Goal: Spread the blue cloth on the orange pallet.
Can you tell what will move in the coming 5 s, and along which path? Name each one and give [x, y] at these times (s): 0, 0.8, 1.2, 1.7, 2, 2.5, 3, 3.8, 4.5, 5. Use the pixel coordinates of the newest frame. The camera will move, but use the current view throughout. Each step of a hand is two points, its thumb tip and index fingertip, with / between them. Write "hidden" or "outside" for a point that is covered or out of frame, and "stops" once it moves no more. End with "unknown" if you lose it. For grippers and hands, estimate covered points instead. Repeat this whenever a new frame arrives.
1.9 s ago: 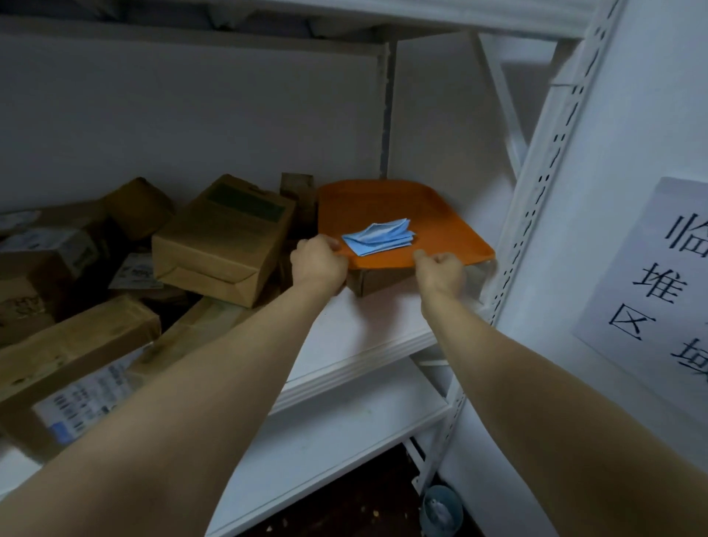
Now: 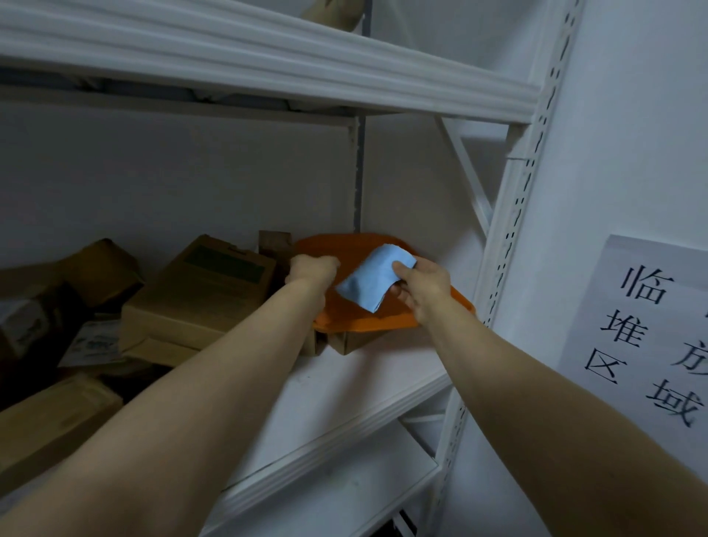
blue and white cloth: [374, 277] [364, 277] [364, 277] [360, 260] [357, 290] [360, 296] [357, 257] [367, 295] [365, 268] [375, 299]
left hand: [337, 259]/[319, 260] [375, 258]/[361, 264] [369, 263]/[360, 264] [337, 259]/[328, 260] [319, 260]/[310, 274] [353, 280]/[356, 259] [334, 230]/[348, 242] [359, 285]/[354, 285] [355, 265]/[339, 262] [304, 267]/[291, 263]
right hand: [393, 266]/[397, 263] [368, 265]/[367, 263] [373, 261]/[369, 260] [393, 258]/[393, 249] [412, 284]/[404, 270] [344, 242]/[352, 268] [367, 274]/[334, 249] [352, 271]/[359, 291] [390, 249]/[382, 258] [431, 269]/[435, 260]

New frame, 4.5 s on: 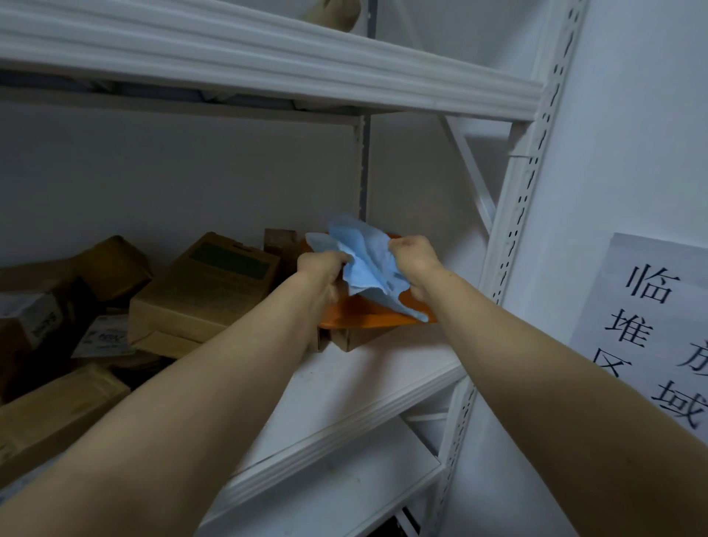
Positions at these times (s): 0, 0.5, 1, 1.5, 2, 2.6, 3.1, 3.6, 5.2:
blue and white cloth: [367, 266] [377, 297] [362, 321] [388, 317] [383, 310] [381, 302] [368, 297] [367, 307] [376, 315]
left hand: [356, 262]/[341, 259] [307, 264]/[294, 260] [433, 294]/[414, 293] [380, 280]/[375, 289] [378, 237]/[370, 250] [329, 237]/[324, 244] [332, 213]/[331, 211] [357, 269]/[347, 247] [362, 283]/[354, 264]
right hand: [391, 247]/[383, 255] [433, 267]/[437, 259] [415, 275]/[415, 276] [414, 254]/[428, 259] [402, 268]/[425, 200] [422, 230]/[435, 247] [385, 230]/[395, 231] [386, 265]/[384, 250] unknown

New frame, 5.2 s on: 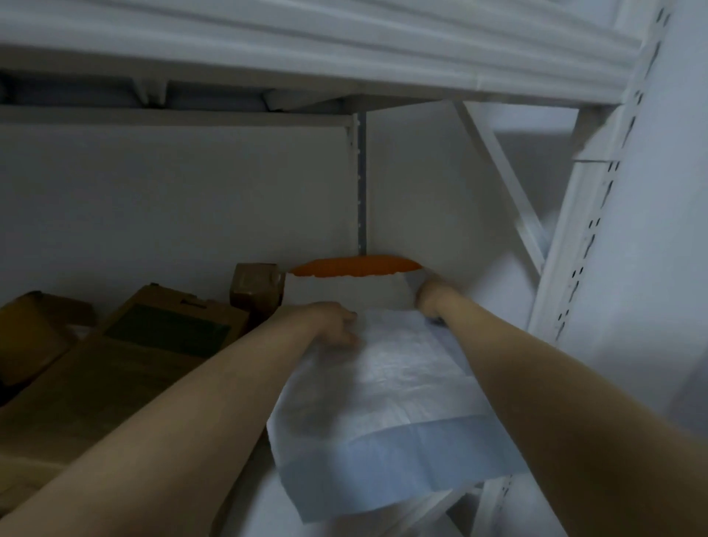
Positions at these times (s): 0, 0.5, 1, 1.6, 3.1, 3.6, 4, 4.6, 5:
blue and white cloth: [382, 382] [378, 385] [372, 373] [374, 367] [387, 344] [388, 361] stops
left hand: [361, 339]/[351, 308] [369, 354]/[352, 317] [368, 337]/[339, 302] [376, 341]/[347, 307] [373, 365]/[349, 328] [413, 336]/[396, 302] [414, 338]/[405, 305] [413, 340]/[404, 308] [412, 346]/[390, 309]

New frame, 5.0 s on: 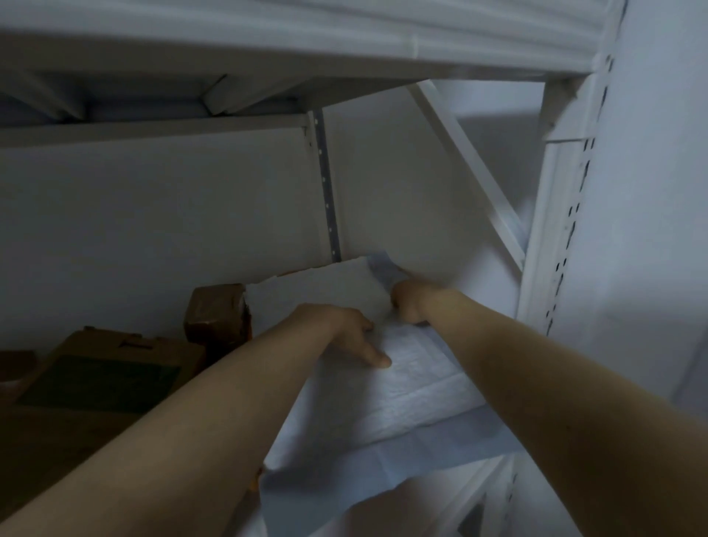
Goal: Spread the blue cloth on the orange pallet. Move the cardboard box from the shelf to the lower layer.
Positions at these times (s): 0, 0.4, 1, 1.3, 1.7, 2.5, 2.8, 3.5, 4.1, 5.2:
blue and white cloth: [371, 376] [370, 367] [366, 359] [365, 355] [365, 355] [368, 348] stops
cardboard box with green print: [88, 410] [88, 410] [88, 410] [88, 410] [88, 410] [113, 414] [118, 415] [121, 408] [96, 447] outside
left hand: [393, 362]/[367, 321] [367, 423]/[325, 366] [336, 439]/[318, 367] [325, 437]/[344, 397] [346, 412]/[345, 428] [151, 536]/[36, 442] outside outside outside unknown
right hand: [400, 311]/[400, 304] [434, 341]/[437, 334] [437, 400]/[440, 391] [423, 414]/[431, 408] [408, 415]/[423, 416] [210, 456]/[216, 455] [105, 514]/[159, 482] outside/[78, 462] outside unknown

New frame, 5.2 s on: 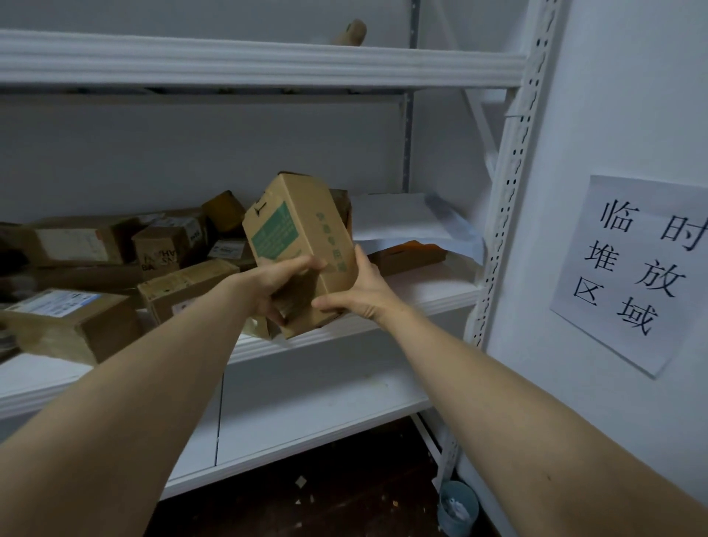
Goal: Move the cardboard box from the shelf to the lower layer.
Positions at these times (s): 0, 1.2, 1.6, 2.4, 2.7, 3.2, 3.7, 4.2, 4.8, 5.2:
cardboard box with green print: [301, 251] [320, 272] [342, 337] [354, 372] [373, 362] [385, 356] [418, 347] [417, 366] [408, 402] [393, 386]
left hand: [330, 265]/[300, 265] [307, 257]/[303, 268] [324, 334]/[319, 297] [373, 353]/[370, 288] [312, 369]/[318, 314] [341, 358]/[334, 302] [374, 360]/[380, 301] [383, 345]/[361, 349] [388, 361]/[373, 401] [374, 361]/[365, 400]
right hand: [302, 306]/[342, 250] [356, 315]/[350, 277] [386, 342]/[379, 329] [395, 358]/[379, 288] [428, 370]/[423, 306] [449, 377]/[440, 351] [455, 326]/[450, 344] [458, 353]/[458, 345] [468, 360]/[458, 368] [413, 386]/[426, 402]

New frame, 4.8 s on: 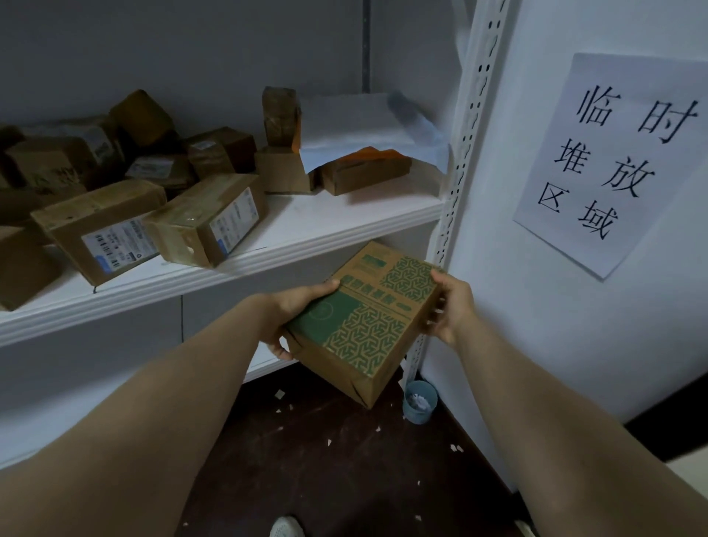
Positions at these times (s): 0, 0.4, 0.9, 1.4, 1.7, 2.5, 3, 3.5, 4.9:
cardboard box with green print: [363, 321] [350, 306] [365, 292] [385, 287] [393, 282] [402, 268] [404, 265] [403, 262] hidden
taped cardboard box with white label: [207, 219] [207, 219] [207, 219] [207, 219] [207, 219] [207, 219] [207, 219] [207, 219] [226, 185]
left hand: [341, 281]/[327, 322] [329, 283]/[323, 321] [342, 305]/[338, 312] [369, 303]/[364, 306] [373, 295]/[365, 299] [378, 290]/[369, 290] [383, 280]/[376, 282] [379, 236]/[371, 238] [218, 177]/[197, 175]
right hand: [426, 274]/[416, 283] [369, 304]/[386, 318] [375, 307]/[388, 313] [389, 311]/[416, 294] [396, 301]/[422, 290] [396, 274]/[419, 277] [415, 277]/[428, 266] [380, 236]/[374, 238] [243, 174]/[228, 188]

